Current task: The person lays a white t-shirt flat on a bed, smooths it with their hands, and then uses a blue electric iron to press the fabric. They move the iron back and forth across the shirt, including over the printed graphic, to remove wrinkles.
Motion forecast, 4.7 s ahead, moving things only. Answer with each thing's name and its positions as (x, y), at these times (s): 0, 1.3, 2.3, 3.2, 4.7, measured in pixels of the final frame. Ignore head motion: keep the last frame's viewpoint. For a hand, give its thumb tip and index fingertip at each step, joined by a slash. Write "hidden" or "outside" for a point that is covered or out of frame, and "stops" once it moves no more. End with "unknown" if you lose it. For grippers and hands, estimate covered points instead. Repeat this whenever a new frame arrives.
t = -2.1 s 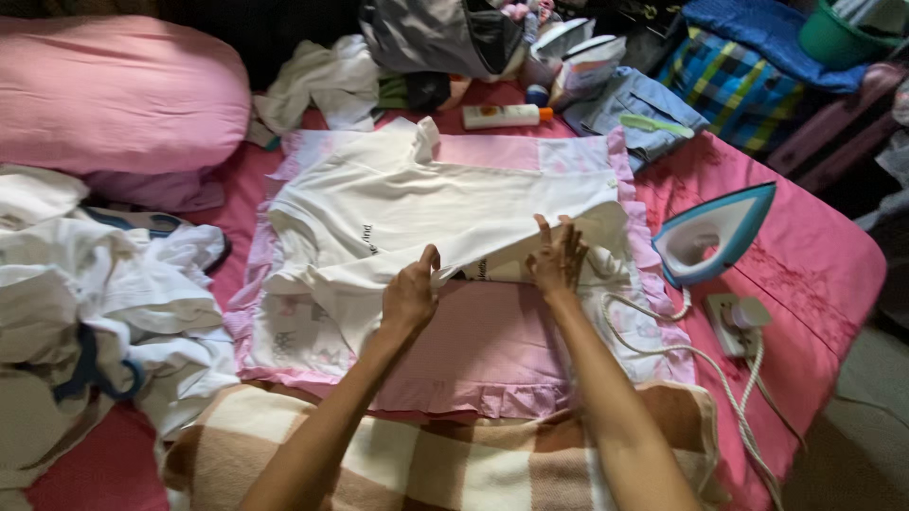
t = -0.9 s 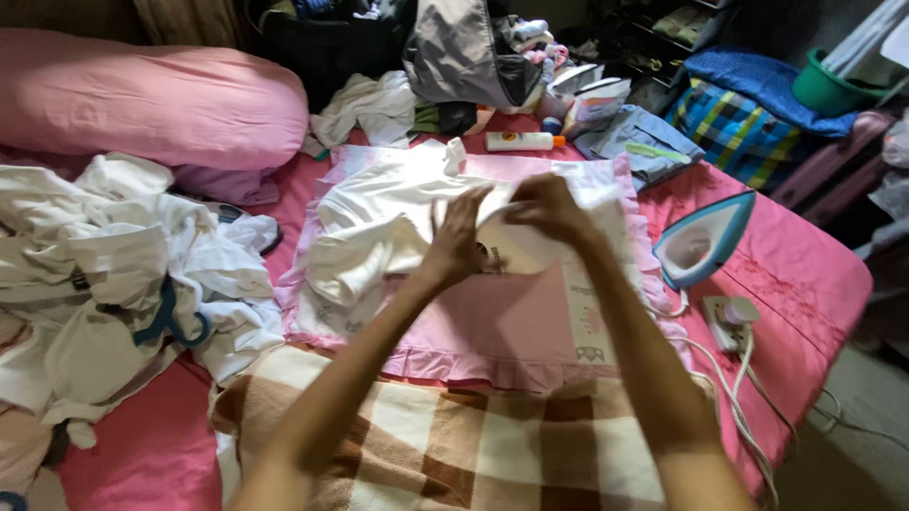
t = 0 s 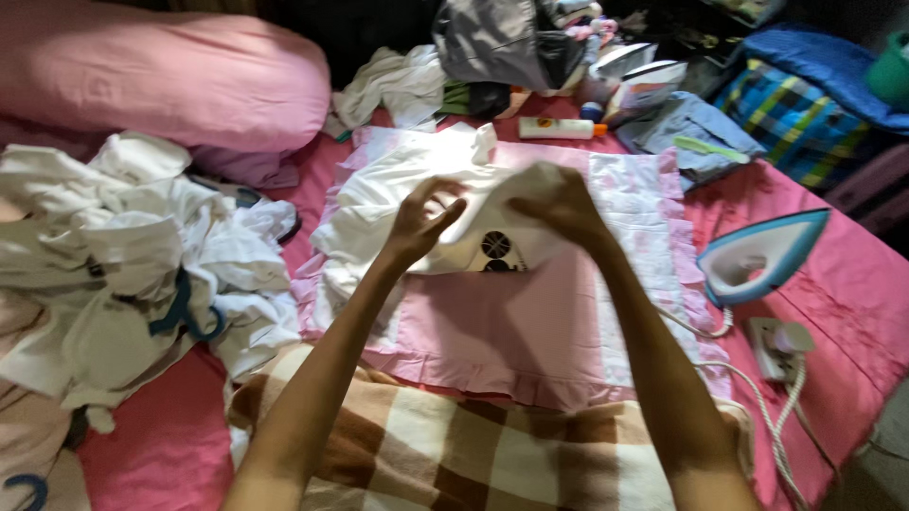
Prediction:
white t-shirt with black basketball print: (454, 224) (489, 215) (499, 186) (484, 252) (509, 213)
left hand: (466, 211)/(457, 192) (288, 175)/(273, 171) (224, 45)/(230, 63) (358, 107)/(351, 111) (362, 246)/(363, 226)
right hand: (514, 205)/(521, 182) (721, 195)/(727, 203) outside (636, 181)/(645, 188) (412, 218)/(415, 215)

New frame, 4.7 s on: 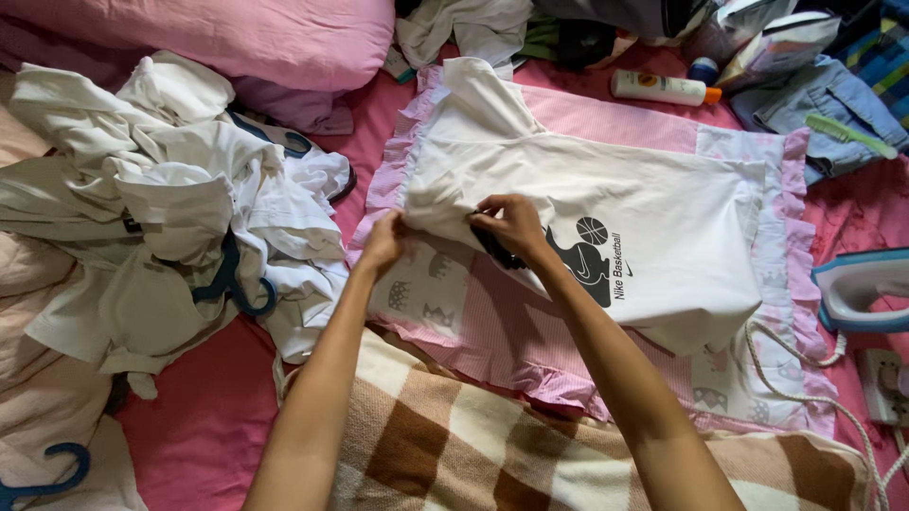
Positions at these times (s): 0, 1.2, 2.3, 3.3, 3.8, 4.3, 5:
white t-shirt with black basketball print: (582, 220) (590, 242) (609, 232) (582, 282) (554, 274) (550, 276) (548, 236)
left hand: (408, 234)/(411, 211) (455, 179)/(440, 178) (423, 137)/(423, 134) (418, 268)/(400, 266) (458, 162)/(425, 164) (473, 127)/(467, 116) (477, 85)/(465, 61)
right hand: (473, 216)/(476, 212) (695, 344)/(727, 336) (844, 298)/(892, 245) (648, 269)/(647, 250) (708, 221)/(740, 208) (726, 208)/(746, 209) (738, 182)/(747, 182)

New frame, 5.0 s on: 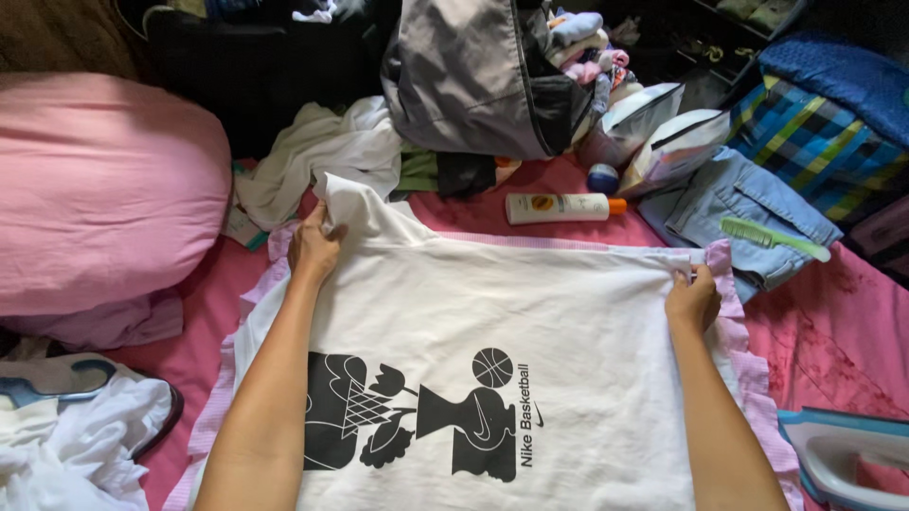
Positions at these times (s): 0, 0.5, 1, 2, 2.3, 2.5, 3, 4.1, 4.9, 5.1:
white t-shirt with black basketball print: (476, 390) (472, 389) (479, 389) (474, 408) (482, 420) (479, 418) (497, 433) (489, 435) outside outside
left hand: (347, 226)/(328, 199) (351, 236)/(355, 228) (351, 201)/(341, 197) (269, 302)/(245, 302) (259, 308)/(234, 310) (252, 364)/(218, 367) (235, 505)/outside outside outside outside
right hand: (680, 275)/(689, 273) (668, 275)/(682, 270) (666, 276)/(677, 265) (699, 335)/(711, 347) (707, 345)/(729, 353) (705, 369)/(740, 365) (763, 467)/(794, 483) outside outside outside

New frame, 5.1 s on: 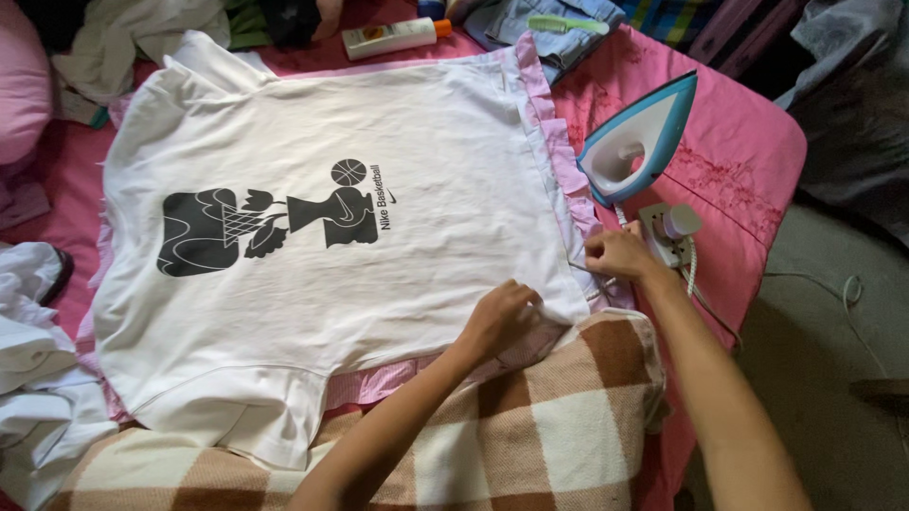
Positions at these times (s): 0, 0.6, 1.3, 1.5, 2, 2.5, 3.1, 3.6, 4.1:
blue and white electric iron: (636, 142) (636, 142) (641, 129) (584, 173) (489, 246) (496, 252) (513, 261) (537, 275) (543, 263)
left hand: (535, 313)/(536, 301) (539, 304)/(556, 279) (493, 292)/(502, 257) (457, 279)/(458, 243) (380, 288)/(366, 252) (380, 288)/(367, 251) (369, 283)/(359, 245) (366, 277)/(360, 240) (370, 276)/(364, 239)
right hand: (584, 264)/(591, 258) (624, 255)/(621, 256) (642, 128)/(653, 133) (573, 146)/(593, 161) (464, 210)/(492, 213) (474, 213)/(500, 219) (496, 221)/(527, 227) (513, 242)/(543, 241) (519, 234)/(555, 226)

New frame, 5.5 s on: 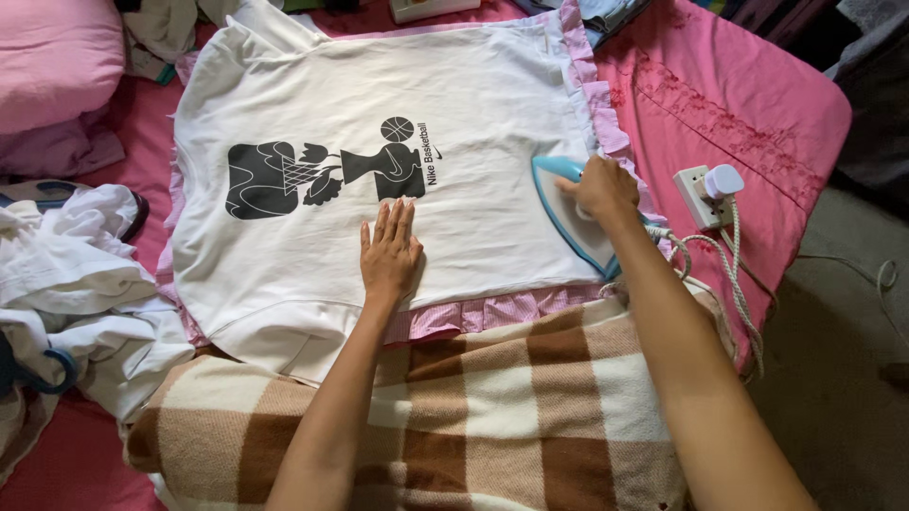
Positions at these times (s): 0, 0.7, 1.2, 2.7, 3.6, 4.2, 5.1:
blue and white electric iron: (578, 213) (580, 232) (575, 227) (560, 221) (540, 243) (535, 249) (534, 257)
left hand: (413, 240)/(409, 202) (402, 241)/(390, 205) (398, 241)/(386, 205) (378, 270)/(366, 257) (365, 262)/(359, 260) stops
right hand: (554, 182)/(591, 174) (566, 232)/(589, 211) (556, 224)/(578, 202) (534, 242)/(556, 216) (502, 273)/(531, 237) (497, 276)/(522, 240) (495, 290)/(526, 255)

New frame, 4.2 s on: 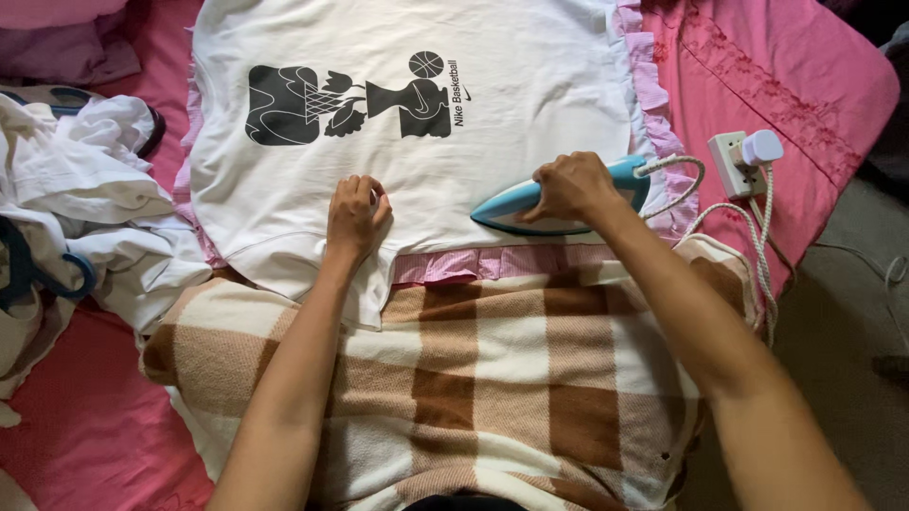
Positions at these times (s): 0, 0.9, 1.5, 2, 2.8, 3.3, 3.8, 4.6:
blue and white electric iron: (561, 200) (559, 208) (546, 197) (551, 171) (555, 168) (551, 181) (543, 175) (572, 162)
right hand: (519, 224)/(549, 190) (515, 237)/(551, 206) (501, 217)/(540, 191) (500, 171)/(555, 162) (509, 174)/(554, 154) (507, 195)/(541, 168) (497, 185)/(546, 169) (529, 140)/(576, 130)

